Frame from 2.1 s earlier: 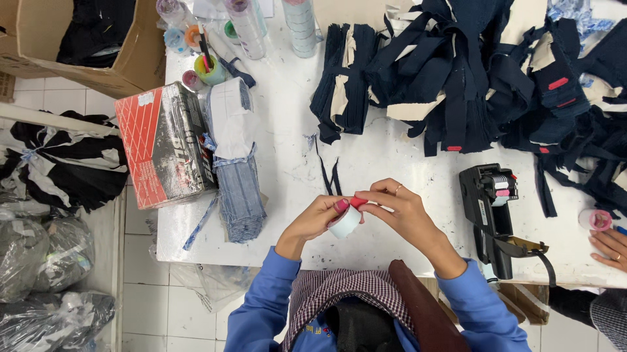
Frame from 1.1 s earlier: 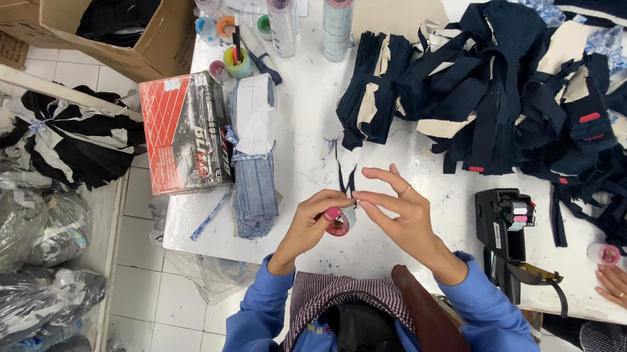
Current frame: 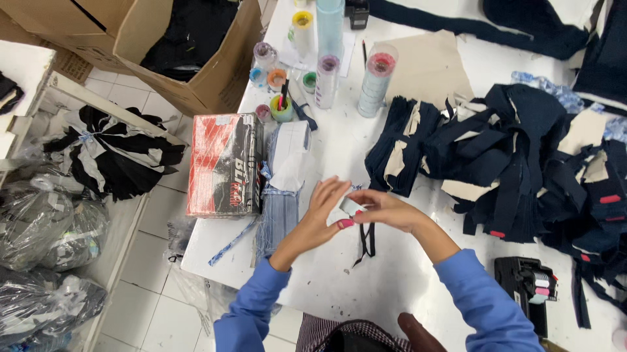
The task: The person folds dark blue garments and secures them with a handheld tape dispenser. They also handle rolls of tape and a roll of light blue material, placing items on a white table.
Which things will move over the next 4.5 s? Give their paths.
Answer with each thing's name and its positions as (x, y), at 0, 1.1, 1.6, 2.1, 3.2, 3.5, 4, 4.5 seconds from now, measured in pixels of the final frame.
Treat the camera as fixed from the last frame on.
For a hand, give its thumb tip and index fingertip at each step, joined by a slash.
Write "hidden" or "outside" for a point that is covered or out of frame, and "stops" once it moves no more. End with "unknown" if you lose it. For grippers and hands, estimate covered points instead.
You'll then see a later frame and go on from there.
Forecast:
red label roll with pale backing: (352, 206) (351, 142) stops
small light blue label roll: hidden (314, 28) (315, 20) (335, 24) (362, 263) (366, 283) (354, 253) (347, 245)
long sleeve of light blue label rolls: (330, 27) (349, 11) (360, 12) outside (387, 293) (394, 301) (365, 254) (370, 252)
left hand: (351, 216)/(350, 184) (321, 26)/(304, 23) (328, 42)/(311, 17) (394, 56)/(349, 4) (395, 311)/(371, 269) (393, 329)/(369, 288) (369, 264)/(357, 256) (369, 273)/(353, 252)
right hand: (347, 217)/(345, 195) (339, 20)/(343, 0) (336, 25)/(349, 0) outside (392, 265)/(399, 257) (396, 282)/(404, 284) (400, 256)/(412, 241) (400, 242)/(393, 224)

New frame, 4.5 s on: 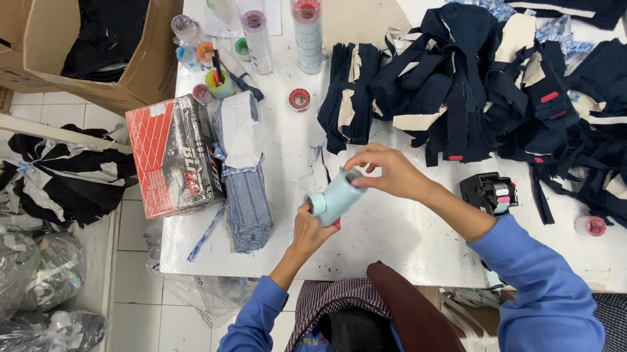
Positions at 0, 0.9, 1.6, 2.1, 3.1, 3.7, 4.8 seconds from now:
small light blue label roll: (315, 203) (321, 190) (306, 199) (252, 144) (283, 90) (297, 100) (293, 94)
long sleeve of light blue label rolls: (333, 201) (346, 202) (325, 198) (275, 133) (262, 57) stops
full light blue label roll: hidden hidden hidden (536, 125) (393, 153) (319, 100) (336, 206)
left hand: (341, 224)/(323, 208) (359, 213)/(322, 191) (329, 212)/(315, 196) (296, 141)/(246, 140) (292, 100)/(288, 91) (303, 110)/(298, 96) (328, 194)/(338, 195)
right hand: (356, 183)/(346, 168) (406, 167)/(399, 178) (348, 177)/(337, 171) (537, 98)/(559, 99) (398, 143)/(398, 135) (325, 93)/(325, 86) (444, 305)/(442, 305)

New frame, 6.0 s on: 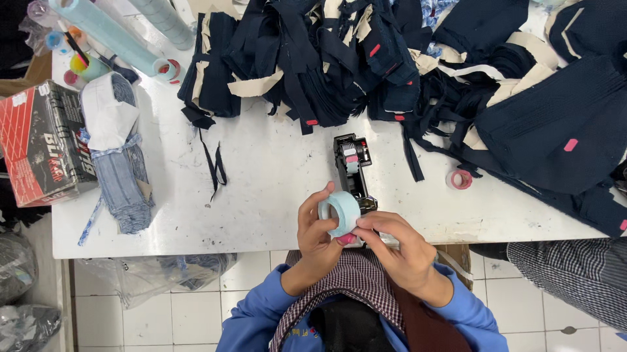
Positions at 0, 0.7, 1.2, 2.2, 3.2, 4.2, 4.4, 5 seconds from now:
full light blue label roll: (340, 213) (322, 189) (331, 184) (333, 177) (328, 169) (350, 192) (352, 190) (352, 187)
left hand: (352, 236)/(341, 231) (324, 195)/(319, 185) (345, 194)/(337, 164) (336, 178)/(340, 177) (337, 166)/(337, 161) (352, 183)/(358, 174) stops
right hand: (357, 232)/(374, 224) (356, 167)/(351, 166) (361, 175)/(355, 173) (447, 237)/(434, 230) (346, 183)/(341, 157) (361, 187)/(373, 178) (362, 189)/(374, 180) (370, 180)/(362, 166)

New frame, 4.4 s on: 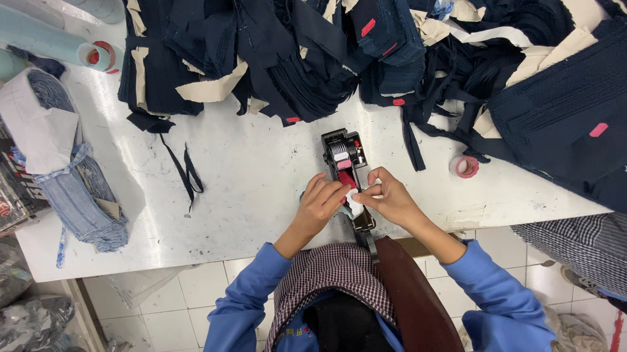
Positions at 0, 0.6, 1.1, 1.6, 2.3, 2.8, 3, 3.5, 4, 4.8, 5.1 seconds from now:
full light blue label roll: (345, 203) (345, 204) (313, 197) (322, 229) (367, 227) (364, 215) (345, 204) (348, 192) (343, 200) stops
left hand: (345, 195)/(350, 185) (347, 193)/(349, 185) (321, 192)/(319, 174) (321, 240)/(314, 229) (369, 252)/(350, 211) (348, 227)/(320, 173) (355, 213)/(340, 177) (319, 211)/(307, 181) (296, 196)/(301, 188) (299, 179)/(310, 187) (276, 191)/(288, 195)
right hand: (356, 198)/(369, 185) (365, 192)/(356, 178) (353, 179)/(349, 180) (358, 240)/(323, 205) (375, 207)/(383, 190) (360, 209)/(361, 192) (342, 219)/(356, 184) (350, 194)/(344, 180) (378, 165)/(374, 151) (350, 250)/(379, 252) (337, 226)/(336, 208)

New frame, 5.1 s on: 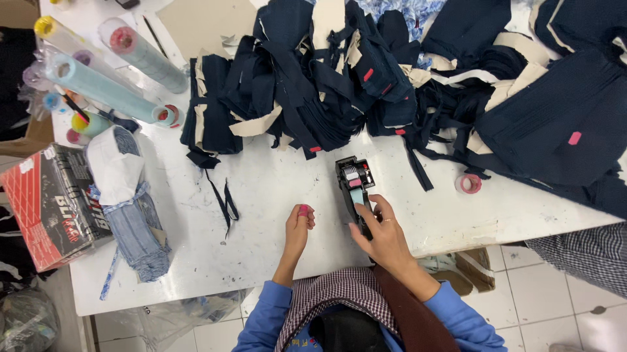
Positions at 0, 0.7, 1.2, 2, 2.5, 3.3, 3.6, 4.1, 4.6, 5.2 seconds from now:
black handheld label gun: (358, 198) (361, 196) (361, 196) (361, 196) (361, 196) (361, 196) (361, 196) (361, 200) (365, 234) (371, 237)
tied navy and cream fabric bundle: (211, 108) (209, 103) (221, 148) (272, 203) (269, 210) stops
left hand: (303, 207)/(313, 212) (228, 110)/(187, 78) (218, 164)/(202, 146) (292, 239)/(282, 225) (268, 250)/(273, 234) (265, 237)/(268, 238) (257, 235)/(262, 231) (337, 171)/(342, 175) (351, 254)/(351, 244) (359, 257)/(359, 250)
right hand: (359, 223)/(357, 205) (345, 104)/(351, 80) (301, 207)/(301, 174) (296, 242)/(303, 216) (284, 260)/(280, 240) (283, 243)/(277, 232) (282, 248)/(269, 239) (368, 148)/(352, 150) (378, 255)/(380, 234) (385, 258)/(391, 238)

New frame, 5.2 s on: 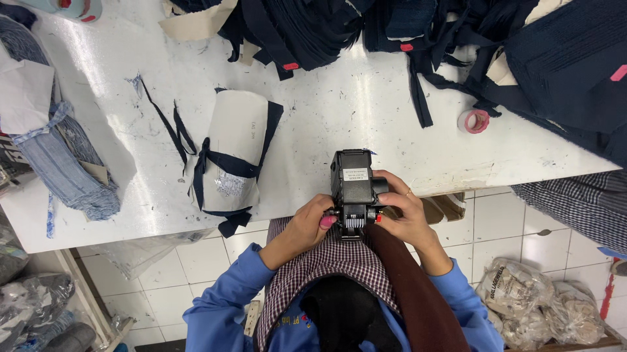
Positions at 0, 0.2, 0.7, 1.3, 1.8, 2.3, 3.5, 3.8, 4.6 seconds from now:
black handheld label gun: (354, 191) (353, 190) (351, 189) (351, 188) (351, 187) (352, 186) (406, 156) stops
tied navy and cream fabric bundle: (234, 152) (234, 152) (234, 152) (234, 152) (234, 152) (234, 152) (142, 35) (153, 45) (153, 45)
stack of wide navy fabric panels: (573, 54) (573, 54) (573, 54) (573, 54) (573, 54) (573, 54) (619, 43) (608, 40) outside
left hand: (337, 218)/(337, 208) (336, 215)/(336, 209) (329, 214)/(334, 210) (327, 222)/(330, 201) (332, 213)/(334, 205) (334, 233)/(315, 174) (181, 35)/(108, 19) (508, 89)/(490, 59) outside
right hand: (368, 217)/(378, 197) (366, 217)/(376, 199) (366, 215)/(374, 196) (365, 214)/(373, 194) (364, 213)/(372, 194) (365, 211)/(373, 191) outside outside outside

